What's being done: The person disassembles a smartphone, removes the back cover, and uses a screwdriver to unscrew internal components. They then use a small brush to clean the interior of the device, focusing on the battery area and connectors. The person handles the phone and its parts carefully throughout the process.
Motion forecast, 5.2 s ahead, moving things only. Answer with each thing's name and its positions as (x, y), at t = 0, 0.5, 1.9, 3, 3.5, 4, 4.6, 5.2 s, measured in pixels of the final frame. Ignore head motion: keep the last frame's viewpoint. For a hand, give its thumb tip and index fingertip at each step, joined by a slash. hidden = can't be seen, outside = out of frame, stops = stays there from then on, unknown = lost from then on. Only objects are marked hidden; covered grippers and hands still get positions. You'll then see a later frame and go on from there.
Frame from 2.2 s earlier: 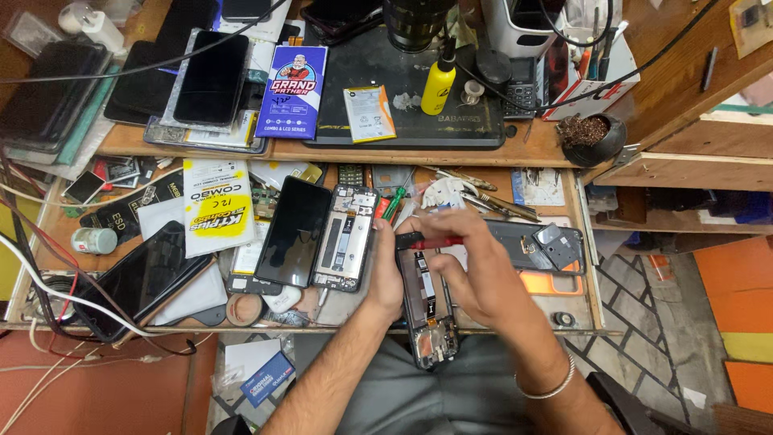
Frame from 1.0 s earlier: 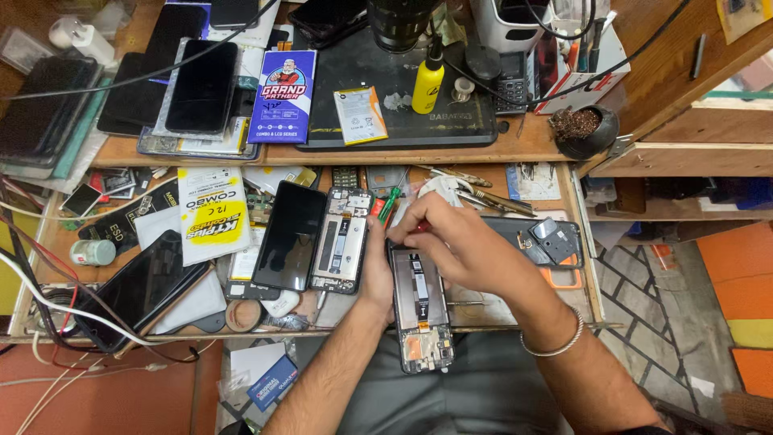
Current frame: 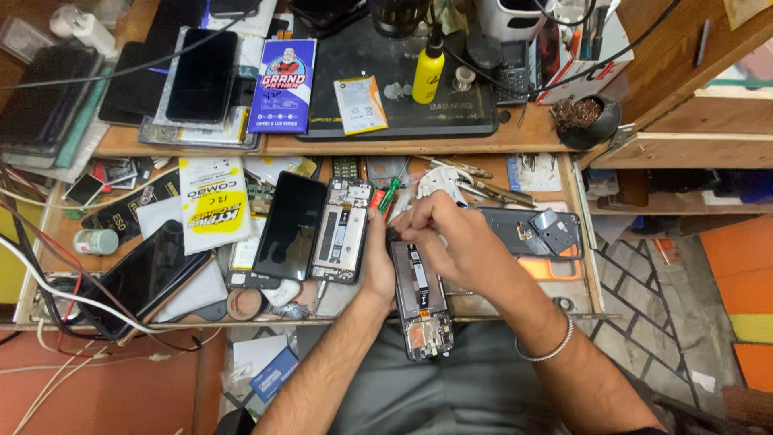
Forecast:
opened smartphone with exposed internals: (419, 294) (429, 282) (429, 279) (427, 292) (427, 289) (428, 287) (419, 287) (420, 289)
red precision screwdriver: (419, 224) (436, 216) (551, 228) (493, 223) (489, 225) (485, 227) (474, 228) (465, 235)
left hand: (368, 210)/(424, 203) (374, 207)/(424, 218) (416, 218)/(430, 210) (427, 225)/(435, 233) (425, 222)/(432, 228) (425, 223)/(430, 226) (380, 204)/(434, 223) (381, 208)/(434, 225)
right hand: (410, 230)/(420, 219) (418, 221)/(432, 208) (543, 223)/(568, 212) (482, 218)/(503, 209) (477, 226)/(503, 215) (473, 228)/(498, 217) (465, 230)/(484, 212) (450, 236)/(464, 222)

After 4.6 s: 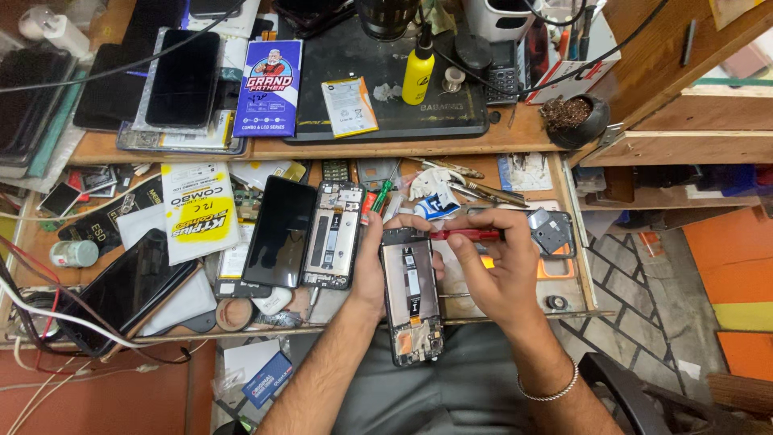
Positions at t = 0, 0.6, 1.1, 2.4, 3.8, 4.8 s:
red precision screwdriver: (465, 234) (457, 242) (433, 226) (447, 213) (430, 222) (430, 232)
left hand: (370, 212)/(425, 229) (370, 216)/(425, 231) (372, 213)/(411, 236) (376, 208)/(426, 227) (362, 210)/(409, 224) (359, 220)/(414, 201)
right hand: (456, 237)/(475, 219) (441, 244)/(455, 229) (433, 241)/(427, 218) (426, 226)/(445, 218) (420, 229)/(428, 217) (422, 232)/(438, 226)

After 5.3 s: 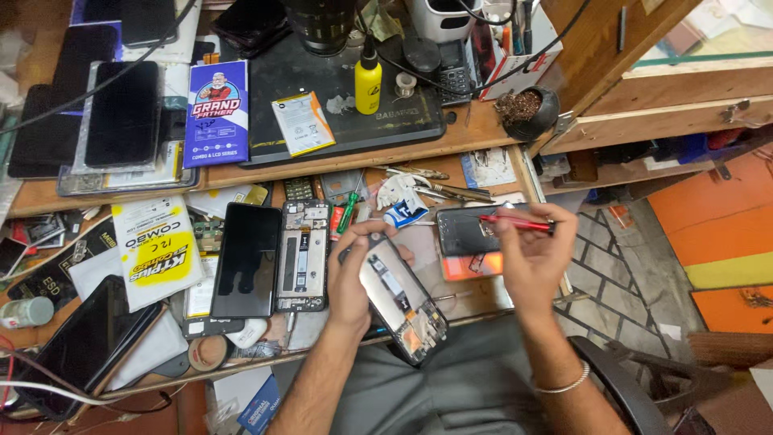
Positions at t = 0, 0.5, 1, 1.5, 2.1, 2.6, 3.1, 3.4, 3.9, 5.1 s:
opened smartphone with exposed internals: (395, 296) (395, 304) (394, 308) (394, 307) (393, 305) (390, 307) (390, 307) (391, 306) (399, 299) (384, 260)
red precision screwdriver: (517, 222) (505, 221) (449, 229) (437, 238) (433, 235) (426, 240) (422, 240) (421, 237) (421, 218) (405, 179)
left hand: (360, 237)/(382, 227) (370, 242)/(385, 243) (382, 243)/(397, 243) (379, 240)/(390, 246) (385, 242)/(396, 251) (337, 232)/(397, 236) (337, 232)/(402, 232) (341, 234)/(402, 233) (380, 240)/(401, 223) (373, 205)/(390, 187)
right hand: (504, 221)/(535, 204) (495, 218)/(515, 202) (441, 227)/(456, 209) (427, 240)/(450, 216) (422, 242)/(436, 200) (417, 245)/(430, 210) (411, 245)/(423, 212) (409, 243)/(420, 211) (417, 221)/(419, 201) (403, 181)/(401, 154)

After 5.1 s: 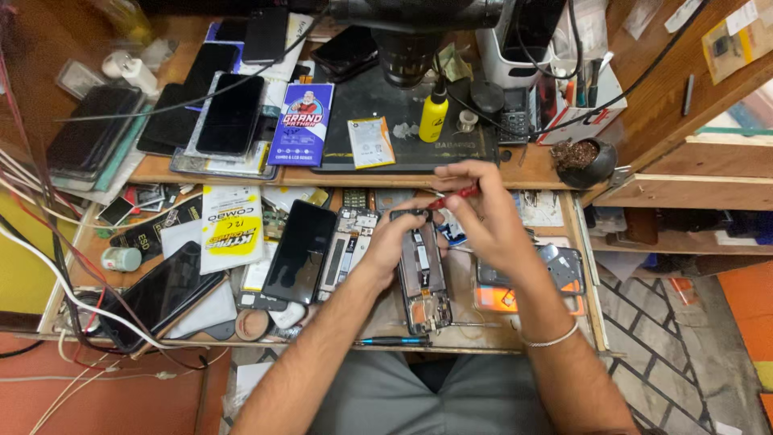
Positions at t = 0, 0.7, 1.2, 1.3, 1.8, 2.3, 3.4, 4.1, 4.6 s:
opened smartphone with exposed internals: (422, 271) (419, 266) (419, 265) (418, 265) (415, 262) (416, 261) (408, 256) stops
red precision screwdriver: (454, 197) (452, 190) (451, 194) (450, 200) (449, 196) (451, 201) (441, 211) stops
left hand: (420, 218)/(438, 205) (420, 219)/(440, 206) (418, 219)/(433, 207) (418, 219)/(429, 211) (415, 217)/(430, 210) (417, 218)/(429, 211) (424, 224)/(434, 205) (423, 234)/(440, 202) (422, 229)/(443, 188)
right hand: (452, 198)/(454, 174) (451, 197)/(456, 183) (447, 196)/(458, 186) (439, 202)/(458, 192) (450, 200)/(457, 186) (453, 202)/(463, 189) (450, 223)/(451, 205) (444, 226)/(452, 211) (441, 231)/(451, 207)

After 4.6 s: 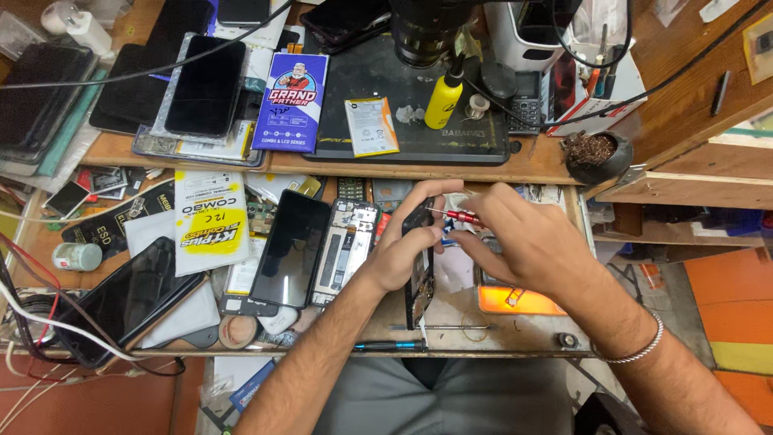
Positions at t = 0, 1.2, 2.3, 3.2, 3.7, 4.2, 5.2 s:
opened smartphone with exposed internals: (419, 266) (419, 270) (430, 266) (432, 268) (434, 279) (436, 281) (424, 277)
red precision screwdriver: (464, 217) (452, 217) (581, 253) (538, 248) (538, 237) (513, 222) (475, 220)
left hand: (437, 235)/(461, 188) (432, 236)/(463, 190) (424, 201)/(446, 193) (412, 203)/(423, 204) (443, 216)/(452, 218) (446, 219)/(452, 225) (377, 191)/(442, 211)
right hand: (461, 240)/(473, 212) (459, 232)/(463, 208) (557, 257)/(562, 231) (533, 245)/(555, 232) (543, 232)/(560, 219) (515, 219)/(533, 203) (468, 224)/(487, 203)

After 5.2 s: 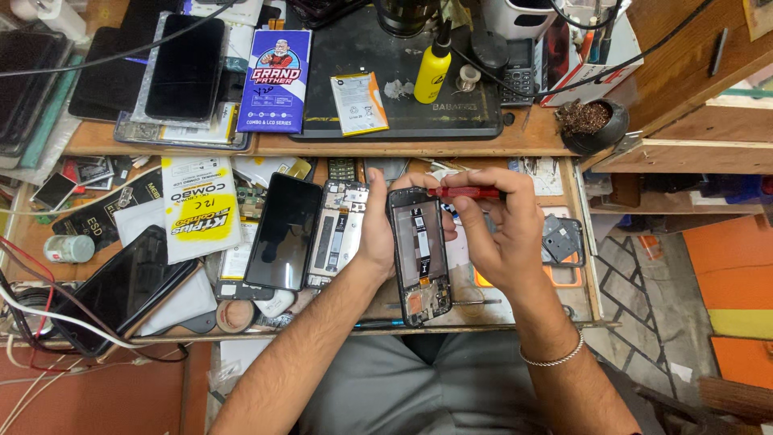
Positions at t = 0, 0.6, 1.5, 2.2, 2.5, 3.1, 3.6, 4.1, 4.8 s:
opened smartphone with exposed internals: (419, 254) (427, 261) (422, 257) (422, 251) (423, 249) (420, 247) (424, 251) (426, 247) (423, 235)
red precision screwdriver: (466, 192) (464, 176) (462, 166) (454, 165) (449, 160) (445, 160) (444, 162) (445, 166) (456, 164)
left hand: (367, 169)/(434, 187) (384, 169)/(441, 186) (389, 164)/(425, 193) (393, 164)/(428, 189) stops
right hand: (460, 197)/(478, 175) (443, 175)/(459, 166) (435, 166)/(458, 154) (447, 176)/(441, 164) (444, 174)/(440, 160) (439, 176)/(433, 152) (439, 167)/(434, 166) (440, 160)/(450, 155) (454, 170)/(450, 163)

